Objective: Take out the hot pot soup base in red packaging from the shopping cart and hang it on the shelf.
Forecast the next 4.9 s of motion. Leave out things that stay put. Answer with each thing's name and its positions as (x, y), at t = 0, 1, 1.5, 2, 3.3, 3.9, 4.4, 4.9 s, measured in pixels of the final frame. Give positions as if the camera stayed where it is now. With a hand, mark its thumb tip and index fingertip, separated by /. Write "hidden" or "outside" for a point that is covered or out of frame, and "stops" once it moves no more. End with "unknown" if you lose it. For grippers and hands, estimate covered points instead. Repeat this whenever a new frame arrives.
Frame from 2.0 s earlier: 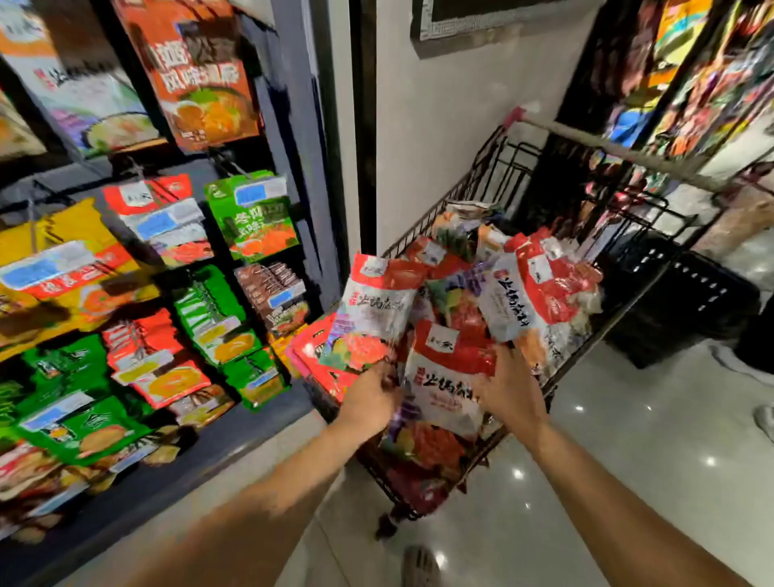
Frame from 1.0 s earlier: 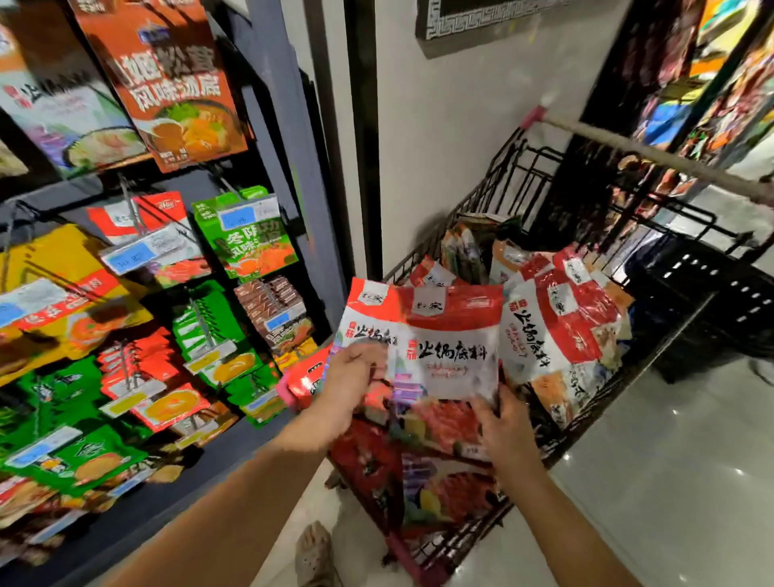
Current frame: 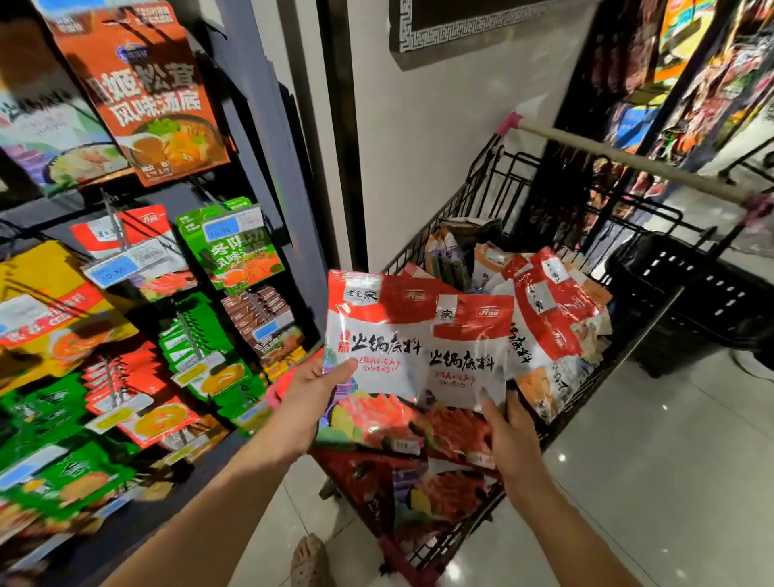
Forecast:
red hot pot soup base packet: (380, 363) (558, 396) (523, 374) hidden hidden hidden hidden hidden
red hot pot soup base packet: (435, 317) (451, 362) (418, 317) (486, 376) (510, 376) hidden hidden hidden
red hot pot soup base packet: (441, 494) (441, 494) (441, 494) (441, 494) (449, 376) (496, 386) (498, 364) (500, 355)
left hand: (357, 364)/(360, 366) (478, 347)/(462, 310) (419, 323)/(415, 312) (484, 384)/(468, 352) (420, 346)/(418, 348) (460, 367)/(436, 349) (458, 325)/(447, 321) (410, 340)/(386, 327)
right hand: (480, 383)/(486, 372) (565, 424)/(583, 407) (538, 400)/(559, 379) (543, 391)/(549, 371) (511, 402)/(543, 363) (495, 411)/(532, 359) (502, 383)/(546, 346) (505, 384)/(544, 346)

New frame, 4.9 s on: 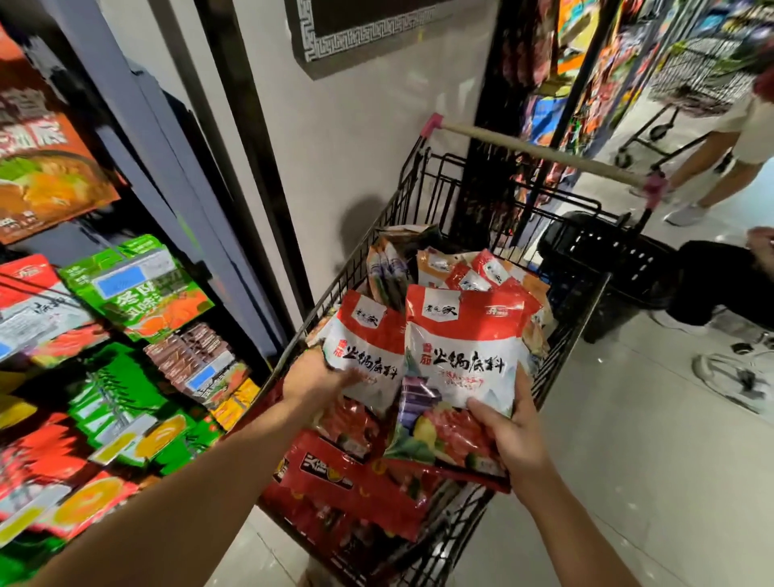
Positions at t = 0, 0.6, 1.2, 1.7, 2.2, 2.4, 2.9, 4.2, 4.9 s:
red hot pot soup base packet: (457, 378) (301, 427) outside (7, 503) (75, 515) (108, 499) (121, 506) (132, 516) outside
red hot pot soup base packet: (360, 369) (208, 418) (27, 472) (23, 427) (40, 443) (52, 447) (53, 452) (54, 448) outside
left hand: (364, 370)/(337, 358) (191, 409)/(177, 430) (4, 467)/outside (0, 424)/outside (9, 422)/outside (20, 424)/outside (14, 421)/outside (6, 405)/outside (99, 467)/(97, 441)
right hand: (466, 405)/(498, 358) (341, 406)/(358, 353) (73, 466)/(164, 392) (160, 415)/(181, 380) (155, 418)/(180, 370) (162, 409)/(181, 372) (167, 410)/(190, 370) (176, 420)/(200, 378) (132, 468)/(161, 403)

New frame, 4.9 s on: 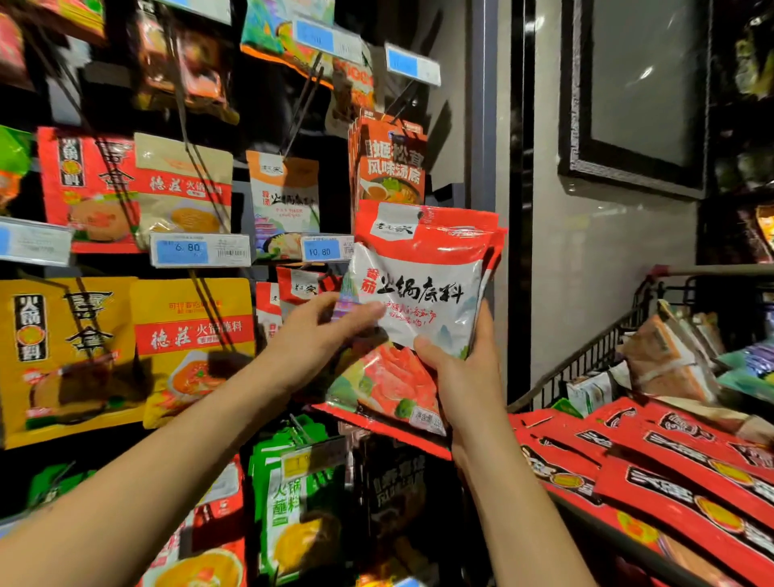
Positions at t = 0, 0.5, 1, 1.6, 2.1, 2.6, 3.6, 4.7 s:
red hot pot soup base packet: hidden hidden hidden (438, 331) (456, 300) (446, 309) (446, 314) (438, 318)
red hot pot soup base packet: (411, 317) (362, 332) (351, 338) (286, 383) (311, 367) (325, 349) (327, 341) (327, 353)
left hand: (385, 313)/(380, 309) (332, 346)/(323, 330) (325, 352)/(316, 345) (244, 365)/(257, 294) (283, 339)/(276, 279) (282, 324)/(284, 264) (279, 317)/(285, 257) (309, 306)/(298, 256)
right hand: (408, 337)/(458, 283) (412, 312)/(433, 290) (411, 344)/(437, 300) (448, 331)/(493, 300) (478, 309)/(533, 277) (465, 317)/(517, 278) (462, 317)/(507, 278) (459, 321)/(500, 282)

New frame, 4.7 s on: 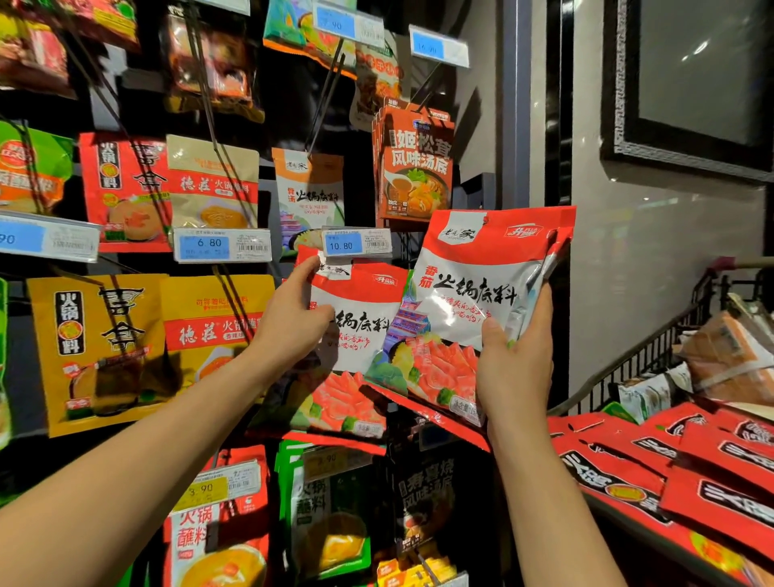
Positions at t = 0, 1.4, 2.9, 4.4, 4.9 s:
red hot pot soup base packet: hidden hidden (458, 322) (337, 373) (348, 356)
red hot pot soup base packet: (466, 315) (389, 322) (342, 353) hidden hidden
left hand: (329, 302)/(318, 251) (386, 319)/(367, 281) (337, 334)/(313, 266) (327, 337)/(312, 276) (343, 309)/(316, 254)
right hand: (489, 318)/(535, 275) (445, 308)/(456, 278) (506, 310)/(512, 273) (508, 315)/(516, 282) (514, 314)/(518, 280)

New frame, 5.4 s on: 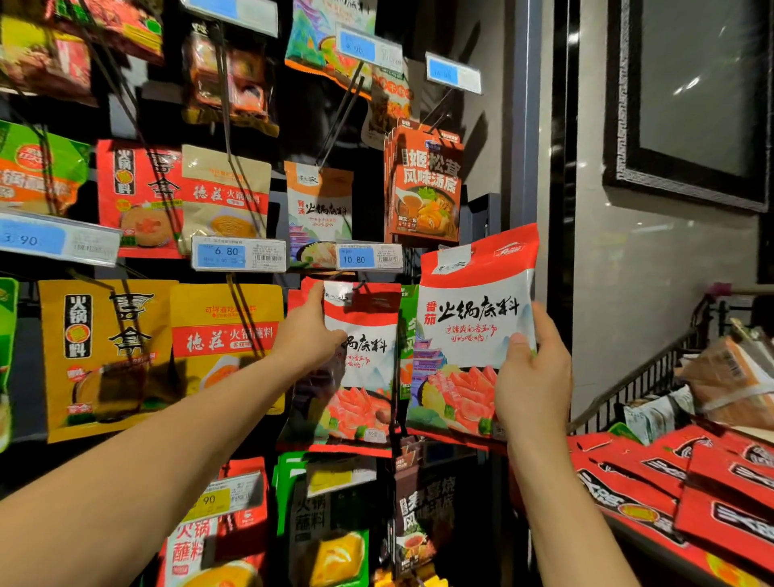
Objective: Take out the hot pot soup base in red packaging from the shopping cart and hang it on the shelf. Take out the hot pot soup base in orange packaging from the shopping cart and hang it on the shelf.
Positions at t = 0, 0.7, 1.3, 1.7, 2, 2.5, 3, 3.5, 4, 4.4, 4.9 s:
left hand: (345, 332)/(320, 278) (340, 246)/(350, 236) (342, 248)/(348, 233) (341, 250)/(350, 237) (337, 245)/(350, 237) (344, 243)/(343, 231) (601, 325)/(595, 340) outside outside outside outside
right hand: (521, 331)/(524, 298) (405, 359)/(390, 333) (406, 360)/(390, 340) (401, 357)/(407, 324) (357, 375)/(379, 322) (415, 352)/(410, 335) outside/(740, 354) outside outside outside outside

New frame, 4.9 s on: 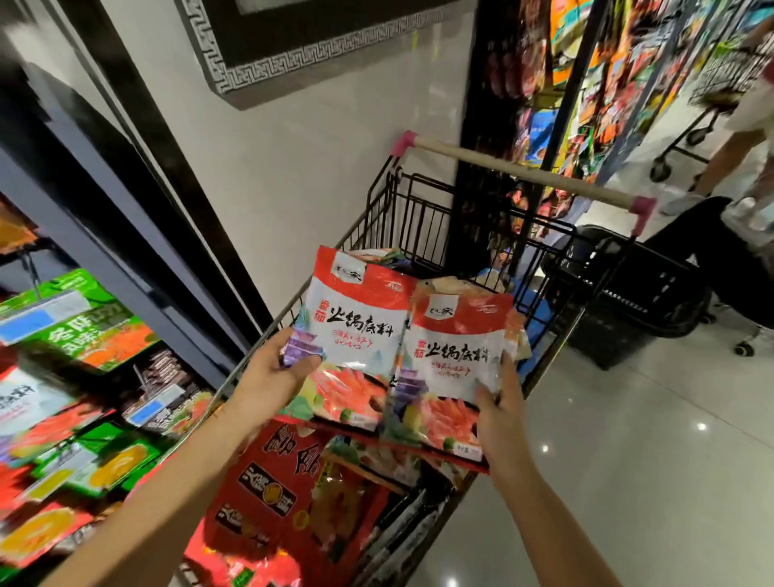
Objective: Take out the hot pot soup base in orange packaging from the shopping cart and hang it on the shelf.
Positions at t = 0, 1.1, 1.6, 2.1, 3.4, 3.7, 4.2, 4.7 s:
red hot pot soup base packet: (348, 343) (513, 390) (469, 389) (486, 352) hidden hidden hidden hidden
orange hot pot soup base packet: hidden (402, 398) (331, 351) (422, 399) (429, 380) (392, 406) (381, 417) (379, 422)
orange hot pot soup base packet: hidden (411, 332) (411, 332) (411, 332) (264, 436) (230, 486) (243, 493) (211, 449)
left hand: (320, 360)/(321, 340) (373, 410)/(366, 391) (302, 359)/(307, 351) (391, 401)/(384, 377) (237, 395)/(265, 388) (273, 397)/(283, 382) (279, 492)/(242, 484) (211, 426)/(226, 426)
right hand: (474, 375)/(493, 342) (522, 409)/(548, 374) (486, 411)/(508, 360) (468, 389)/(478, 365) (444, 394)/(476, 350) (409, 411)/(432, 368) (395, 423)/(420, 376) (397, 430)/(421, 379)

